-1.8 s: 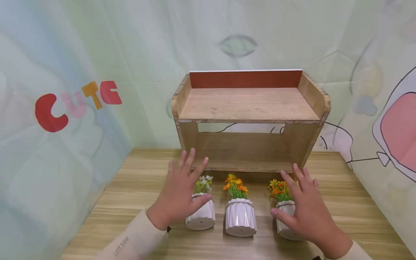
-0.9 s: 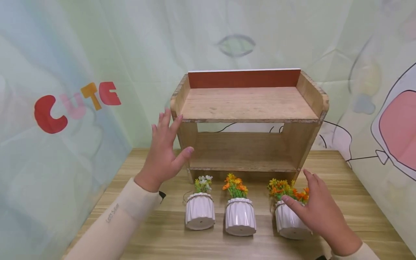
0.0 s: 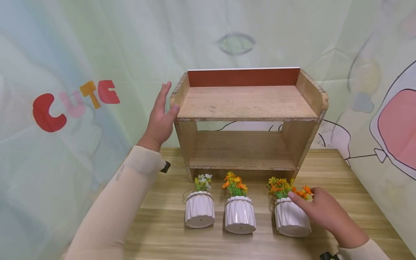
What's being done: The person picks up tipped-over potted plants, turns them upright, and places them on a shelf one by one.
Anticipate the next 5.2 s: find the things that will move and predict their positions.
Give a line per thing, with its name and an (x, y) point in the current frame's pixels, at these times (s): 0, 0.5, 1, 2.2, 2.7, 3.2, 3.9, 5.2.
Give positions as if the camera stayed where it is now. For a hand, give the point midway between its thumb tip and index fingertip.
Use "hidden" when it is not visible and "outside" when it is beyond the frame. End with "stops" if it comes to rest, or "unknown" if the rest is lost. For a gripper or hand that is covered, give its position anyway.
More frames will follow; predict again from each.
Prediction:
white pot with large orange and yellow bouquet: (291, 209) (291, 209) (291, 209) (289, 209) (288, 207) (288, 203) (290, 190) (295, 148)
right hand: (292, 190) (291, 198) (287, 207) (281, 211) (281, 212) (282, 204) (282, 192) (287, 151)

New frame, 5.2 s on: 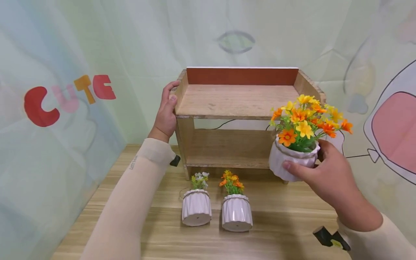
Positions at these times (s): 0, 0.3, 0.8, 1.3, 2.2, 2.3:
white pot with large orange and yellow bouquet: (296, 147) (296, 133) (299, 110) (295, 95) (288, 77) (289, 77)
right hand: (285, 150) (285, 138) (286, 117) (283, 103) (278, 85) (278, 84)

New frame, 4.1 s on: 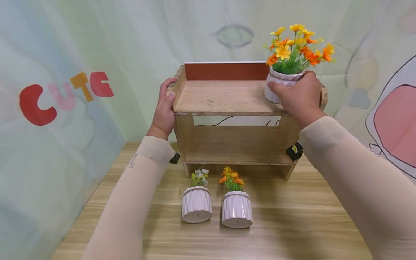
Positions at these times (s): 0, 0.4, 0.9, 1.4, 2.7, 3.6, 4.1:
right hand: (276, 78) (277, 78) (282, 79) (284, 80) (242, 141) (238, 167) (237, 185)

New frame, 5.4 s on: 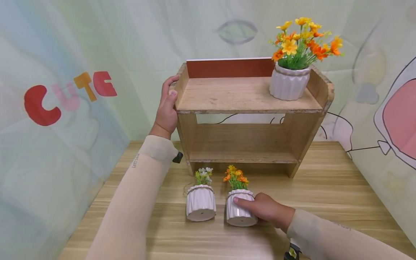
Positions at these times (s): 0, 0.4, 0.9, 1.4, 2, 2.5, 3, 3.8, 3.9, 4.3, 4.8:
white pot with small orange and yellow bouquet: (240, 199) (240, 199) (240, 197) (240, 194) (243, 190) (245, 178) (249, 154) (254, 105) (254, 101) (255, 81) (252, 72)
right hand: (232, 205) (231, 205) (231, 206) (233, 203) (233, 194) (237, 181) (242, 158) (245, 115) (244, 110) (244, 91) (243, 83)

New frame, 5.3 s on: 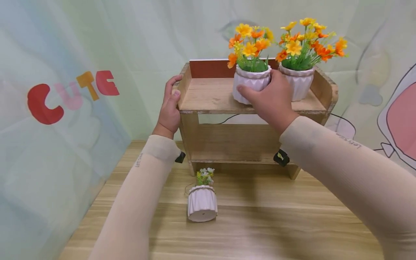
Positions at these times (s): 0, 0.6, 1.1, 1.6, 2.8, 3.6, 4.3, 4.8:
right hand: (243, 80) (242, 79) (241, 80) (242, 89) (216, 154) (208, 183) (200, 201) (195, 202)

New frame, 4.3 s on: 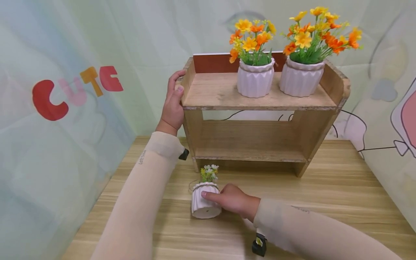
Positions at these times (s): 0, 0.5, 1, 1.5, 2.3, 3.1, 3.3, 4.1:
white pot with white flowers: (206, 193) (206, 193) (206, 193) (212, 189) (219, 178) (221, 155) (221, 145) (220, 102)
right hand: (203, 199) (199, 199) (199, 199) (204, 198) (211, 184) (213, 162) (213, 153) (212, 111)

